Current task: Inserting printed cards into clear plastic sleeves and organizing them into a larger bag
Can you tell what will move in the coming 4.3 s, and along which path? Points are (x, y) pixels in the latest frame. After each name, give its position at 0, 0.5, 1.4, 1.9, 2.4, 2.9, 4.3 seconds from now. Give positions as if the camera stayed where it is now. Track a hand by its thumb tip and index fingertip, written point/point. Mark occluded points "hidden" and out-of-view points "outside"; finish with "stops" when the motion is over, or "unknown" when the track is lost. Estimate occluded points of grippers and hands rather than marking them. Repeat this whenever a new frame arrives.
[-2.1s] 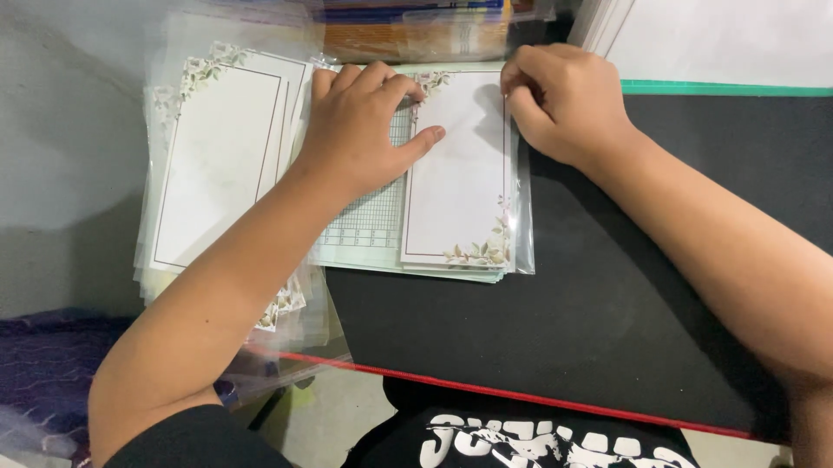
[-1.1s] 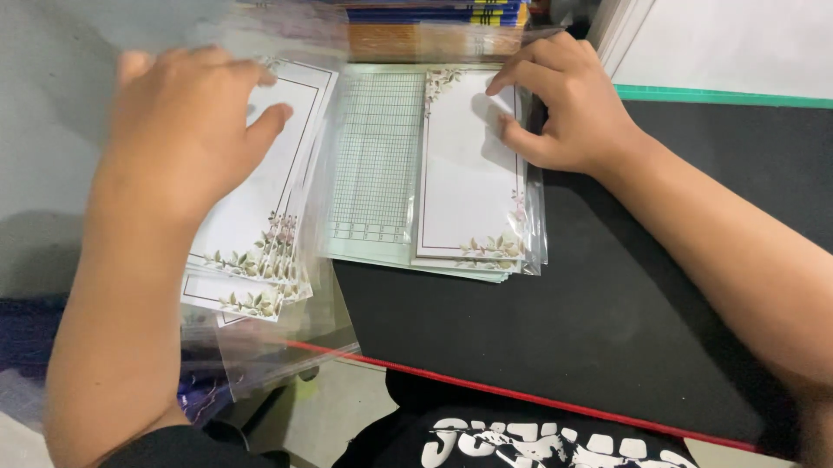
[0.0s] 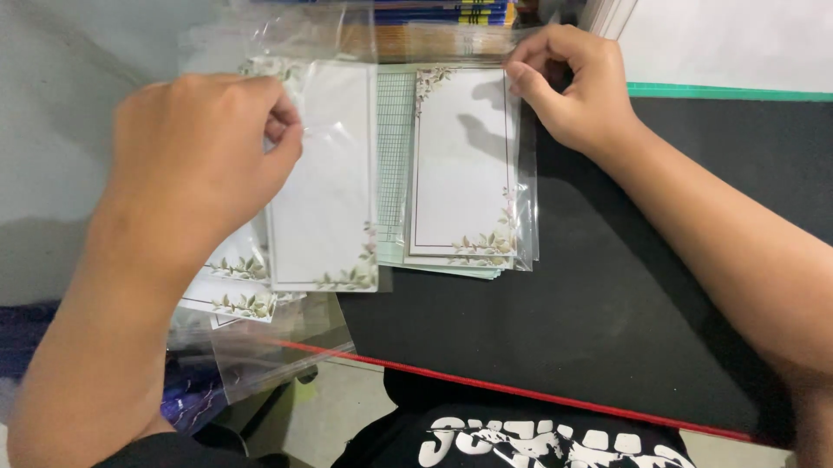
floral card in clear sleeve: (323, 175) (465, 153) (472, 164) (480, 153) (478, 154) (480, 152) (493, 164)
left hand: (274, 124)/(276, 138) (451, 109)/(440, 108) (436, 99)/(402, 104) (454, 139)/(431, 58) (465, 159)/(443, 72) (457, 202)/(453, 69) (465, 149)/(465, 87)
right hand: (516, 65)/(514, 74) (513, 57)/(531, 25) (458, 154)/(439, 66) (477, 152)/(483, 107) (485, 158)/(481, 95) (474, 187)/(476, 89) (456, 177)/(474, 92)

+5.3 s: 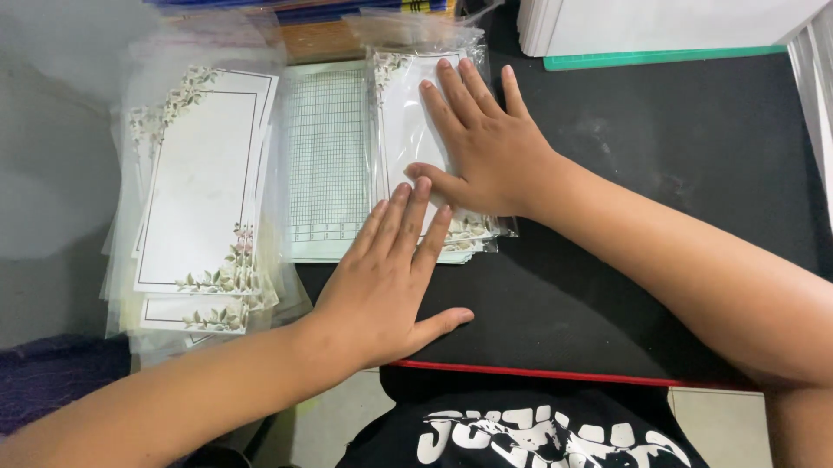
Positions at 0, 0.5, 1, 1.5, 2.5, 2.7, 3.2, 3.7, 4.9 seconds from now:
floral card in clear sleeve: (433, 146) (434, 145) (429, 141) (429, 140) (427, 140) (424, 141) (421, 144) (406, 144) (406, 144)
floral card in clear sleeve: (200, 189) (200, 189) (200, 189) (200, 189) (200, 189) (200, 189) (200, 189) (198, 182) (373, 154)
left hand: (473, 313)/(450, 204) (432, 180)/(426, 114) (396, 105)/(391, 46) (379, 44)/(385, 5) (361, 52)/(392, 28) (355, 53)/(388, 24) (326, 162)/(338, 92) (226, 229)/(200, 162) (304, 131)/(212, 45)
right hand: (413, 171)/(425, 81) (426, 108)/(420, 57) (460, 65)/(432, 21) (471, 62)/(439, 26) (484, 69)/(466, 27) (484, 67)/(460, 30) (393, 163)/(388, 160) (350, 170)/(368, 165) (374, 56)/(359, 56)

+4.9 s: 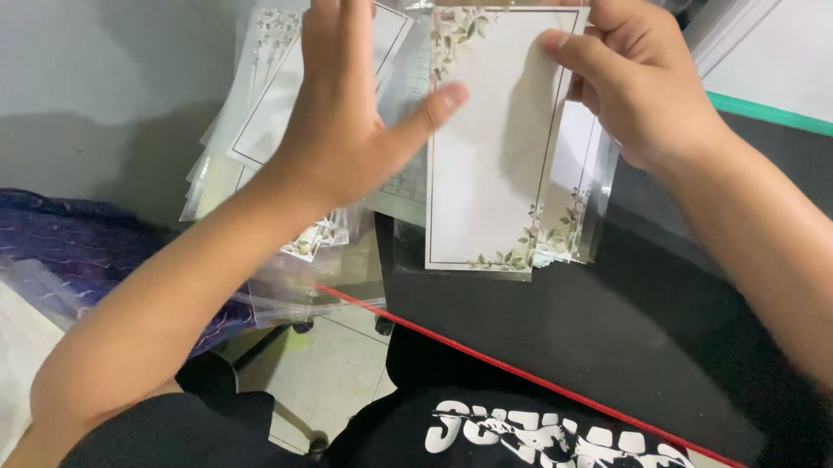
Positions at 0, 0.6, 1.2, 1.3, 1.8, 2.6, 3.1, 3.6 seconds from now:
floral card in clear sleeve: (501, 139) (546, 142) (535, 139) (535, 139) (541, 143) (537, 143) (541, 139) (545, 131)
left hand: (463, 95)/outside (508, 80)/(502, 31) (507, 93)/(510, 37) (505, 91)/(502, 35) (503, 108)/(511, 51) (507, 97)/(526, 56) (497, 126)/(520, 64) (490, 229)/(527, 89)
right hand: (547, 41)/(530, 37) (623, 37)/(636, 46) (564, 131)/(597, 76) (550, 143)/(595, 99) (550, 134)/(596, 127) (613, 117)/(603, 120) (613, 139)/(581, 147) (610, 126)/(584, 130)

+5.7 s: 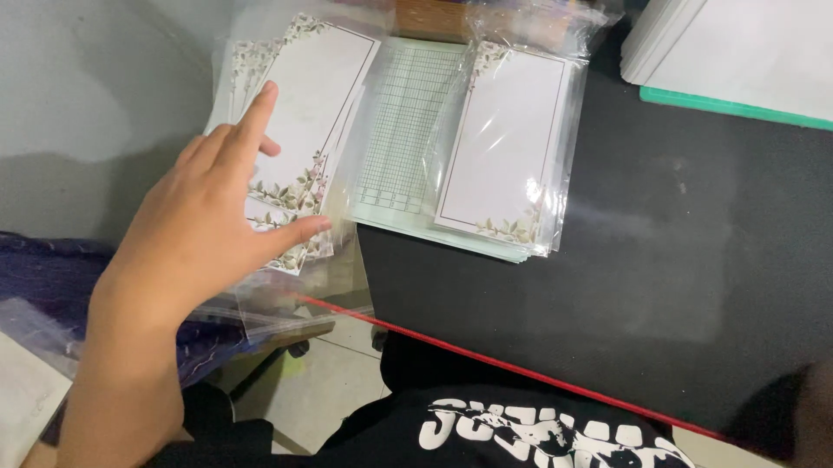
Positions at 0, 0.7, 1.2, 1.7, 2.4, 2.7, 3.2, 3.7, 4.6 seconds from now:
floral card in clear sleeve: (310, 117) (310, 117) (299, 121) (302, 132) (340, 126) (447, 145) (509, 141) (518, 147) (513, 148)
left hand: (319, 225)/(270, 89) (306, 170)/(285, 109) (277, 145)/(274, 133) (267, 124)/(274, 106) (283, 112)/(284, 87) (411, 136)/(421, 126) (477, 136)/(490, 131) (463, 101)/(470, 70) (505, 158)/(489, 86)

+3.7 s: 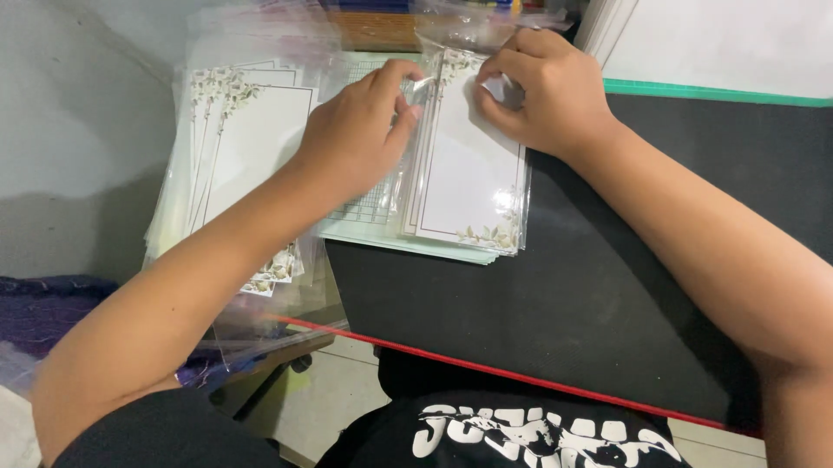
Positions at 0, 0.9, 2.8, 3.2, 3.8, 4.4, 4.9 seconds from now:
left hand: (413, 110)/(417, 78) (463, 161)/(441, 92) (487, 240)/(485, 162) (489, 234)/(487, 153) (449, 126)/(397, 135) (466, 155)/(459, 74) (464, 196)/(456, 72)
right hand: (479, 84)/(485, 77) (469, 110)/(469, 78) unknown

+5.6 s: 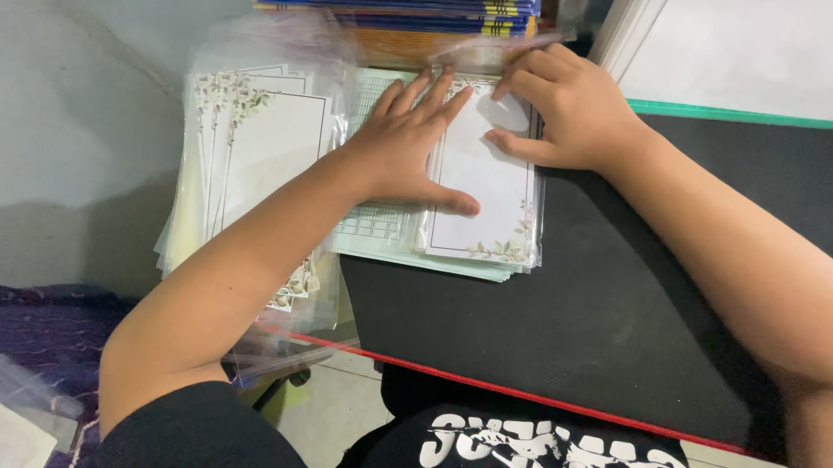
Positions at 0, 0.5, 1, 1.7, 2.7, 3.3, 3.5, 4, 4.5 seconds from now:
floral card in clear sleeve: (273, 179) (273, 179) (273, 179) (266, 193) (304, 173) (493, 137) (503, 149) (489, 162) (493, 150)
left hand: (478, 214)/(470, 87) (476, 218)/(471, 85) (480, 220)/(475, 95) (284, 177)/(254, 102) (261, 142)/(264, 135) (486, 77)/(471, 6) (469, 78)/(453, 32) (459, 69)/(467, 41) (436, 48)/(452, 43)
right hand: (490, 134)/(497, 94) (459, 162)/(473, 161) (462, 170)/(454, 156) (451, 169)/(441, 159) (456, 168)/(449, 159) (540, 48)/(542, 66) (548, 67)/(542, 62) (523, 72)/(528, 96) (531, 53)/(527, 64)

